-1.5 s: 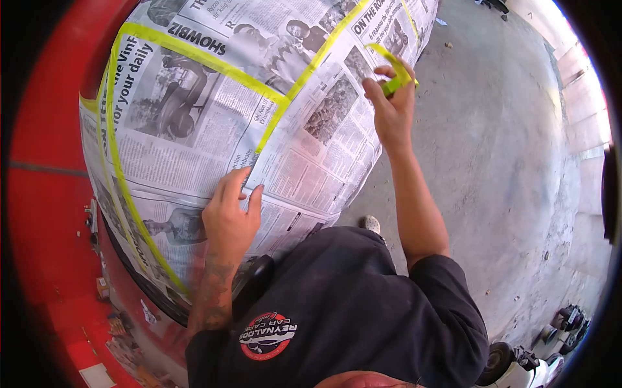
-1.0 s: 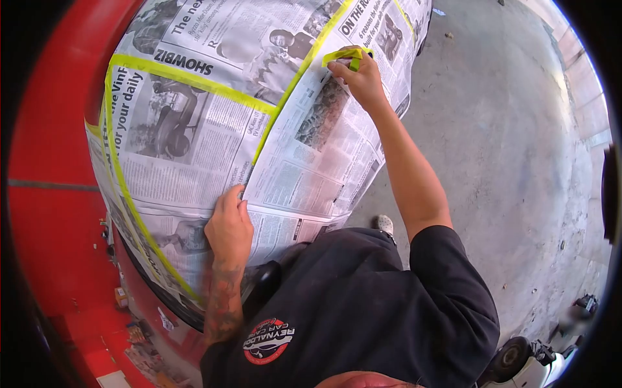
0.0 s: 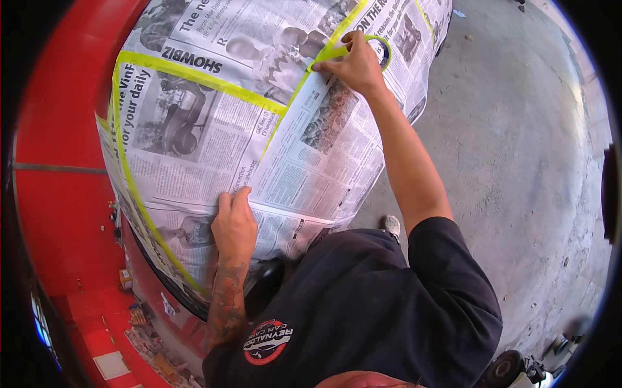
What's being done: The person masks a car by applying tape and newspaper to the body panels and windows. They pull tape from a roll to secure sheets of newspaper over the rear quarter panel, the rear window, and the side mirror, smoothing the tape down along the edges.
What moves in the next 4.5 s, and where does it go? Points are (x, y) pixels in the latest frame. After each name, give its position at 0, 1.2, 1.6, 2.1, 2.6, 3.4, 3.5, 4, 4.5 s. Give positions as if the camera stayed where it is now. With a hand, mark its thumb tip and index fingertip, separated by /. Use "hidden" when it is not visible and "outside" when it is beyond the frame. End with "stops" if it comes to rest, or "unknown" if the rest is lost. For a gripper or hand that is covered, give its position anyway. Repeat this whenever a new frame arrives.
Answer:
yellow-green masking tape roll: (374, 52) (323, 119) (281, 213) (269, 236) (269, 241) (258, 249) (253, 257) hidden hidden
left hand: (245, 201)/(247, 189) (287, 228)/(302, 207) (272, 229)/(257, 203) (258, 248)/(247, 236) (262, 259)/(257, 257) (216, 293)/(204, 292) (218, 295)/(207, 293) (213, 297)/(207, 299) (214, 298)/(208, 300)
right hand: (318, 63)/(343, 45) (333, 158)/(333, 121) (297, 239)/(282, 229) (290, 258)/(279, 251) (291, 262)/(271, 256) (261, 249)/(260, 247) (255, 256)/(253, 254) (238, 258)/(236, 255) (211, 287)/(210, 287)

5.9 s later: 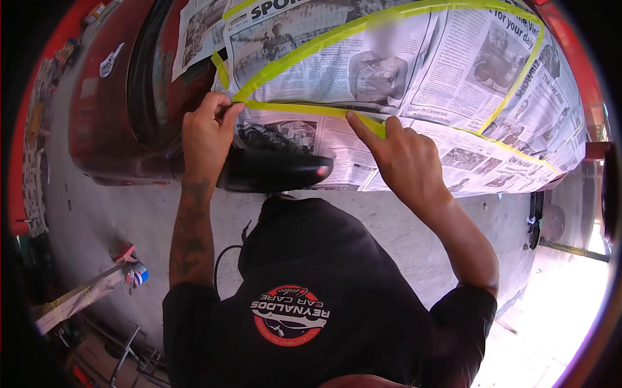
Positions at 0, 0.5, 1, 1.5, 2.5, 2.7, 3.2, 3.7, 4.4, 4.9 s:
yellow-green masking tape roll: (381, 130) (374, 122) (373, 121) (384, 130) (515, 159) (510, 156) (511, 158) (527, 177) (516, 168) (510, 163)
left hand: (239, 106)/(228, 104) (245, 108)/(239, 107) (299, 170)/(293, 112) (330, 156)/(329, 135) (341, 163)/(351, 143) (360, 167)/(372, 146) (425, 161)/(436, 148) (427, 163)/(437, 151) (476, 164)/(486, 151) (432, 162)/(459, 136)
right hand: (384, 144)/(361, 114) (376, 134)/(357, 107) (375, 133)/(356, 106) (379, 158)/(378, 125) (508, 157)/(520, 158) (506, 154)/(516, 154) (504, 157)/(513, 159) (516, 168)/(521, 174) (517, 164)/(517, 157) (501, 137)/(513, 156)

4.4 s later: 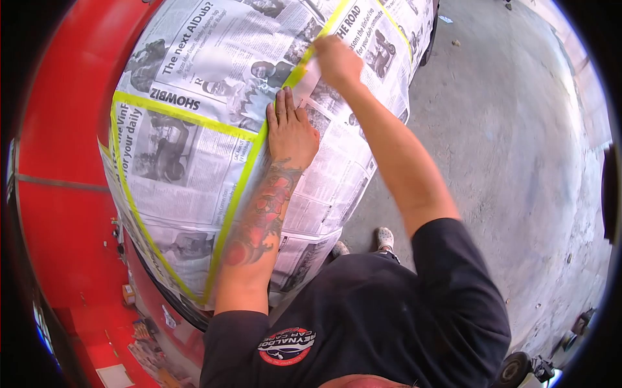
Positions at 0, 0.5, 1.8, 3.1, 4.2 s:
yellow-green masking tape roll: (330, 54) (329, 58) (297, 297) (430, 167) (409, 166)
left hand: (309, 126)/(296, 108) (283, 194)/(255, 166) (274, 332)/(254, 319) (299, 83)/(289, 83) (312, 125)/(305, 92)
right hand: (324, 52)/(318, 48) (289, 75)/(325, 48) (307, 313)/(303, 281) (432, 171)/(435, 175) (405, 165)/(407, 171)

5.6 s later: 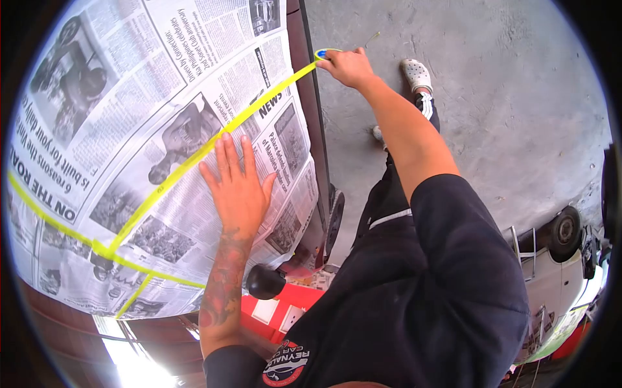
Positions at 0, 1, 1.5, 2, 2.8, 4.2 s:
yellow-green masking tape roll: (328, 54) (310, 57) (308, 68) (341, 80) (313, 279) (312, 290)
left hand: (271, 175)/(244, 139) (305, 108)/(298, 77) (297, 112)/(283, 80) (208, 193)/(164, 174) (307, 283)/(294, 279) (310, 291)/(307, 291)
right hand: (318, 65)/(327, 62) (306, 61)/(313, 62) (294, 61)/(313, 65) (334, 93)/(336, 84) (320, 280)/(321, 276) (322, 295)/(317, 291)

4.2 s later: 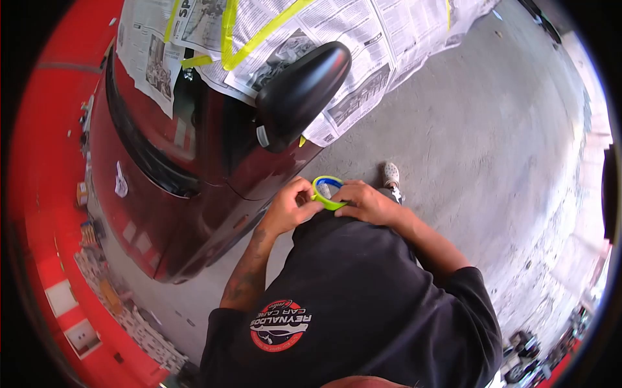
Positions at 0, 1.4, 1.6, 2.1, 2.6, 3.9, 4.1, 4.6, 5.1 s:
yellow-green masking tape roll: (329, 192) (329, 166) (323, 162) (318, 161) (313, 163) (425, 250) (421, 215) (467, 176) (504, 120)
left hand: (315, 199)/(310, 196) (277, 204)/(278, 200) (278, 209)/(279, 204) (271, 215)/(274, 209) (267, 223)/(267, 217) (374, 195)/(374, 187) (410, 189)/(412, 177) (470, 167)/(479, 163) (505, 113)/(508, 113)
right hand: (339, 215)/(332, 203) (334, 153)/(332, 155) (329, 149)/(327, 148) (321, 147)/(320, 149) (322, 148)/(318, 155) (412, 242)/(428, 239) (410, 220)/(418, 217) (454, 179)/(460, 173) (496, 116)/(498, 115)

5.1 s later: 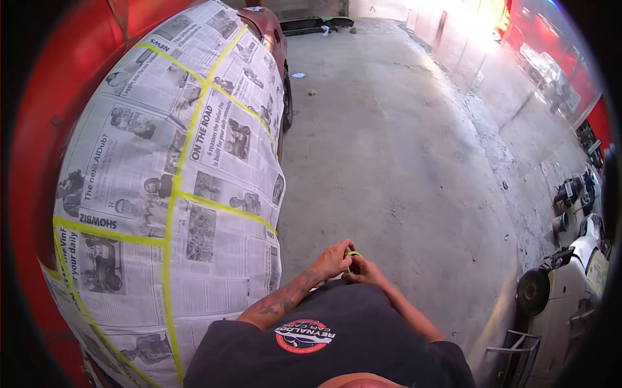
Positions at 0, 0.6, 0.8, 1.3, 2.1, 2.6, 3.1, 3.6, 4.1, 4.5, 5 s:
yellow-green masking tape roll: (353, 262) (328, 221) (330, 199) (349, 120) (371, 81) (360, 54) (327, 41) outside outside outside outside
folded Business newspaper section: hidden hidden hidden hidden hidden (245, 9) (245, 9) (245, 9) (244, 3) outside (282, 3)
left hand: (348, 257)/(352, 248) (321, 218)/(320, 209) (325, 197)/(326, 188) (344, 115)/(343, 110) outside outside (308, 27)/(311, 33) (303, 9)/(300, 16) (303, 5)/(299, 9) outside outside
right hand: (342, 275)/(345, 262) (324, 240)/(327, 229) (328, 215)/(330, 207) (345, 133)/(345, 127) (365, 83)/(369, 83) (356, 57)/(357, 56) (324, 42)/(322, 42) (265, 5)/(260, 2) outside outside (296, 2)/outside

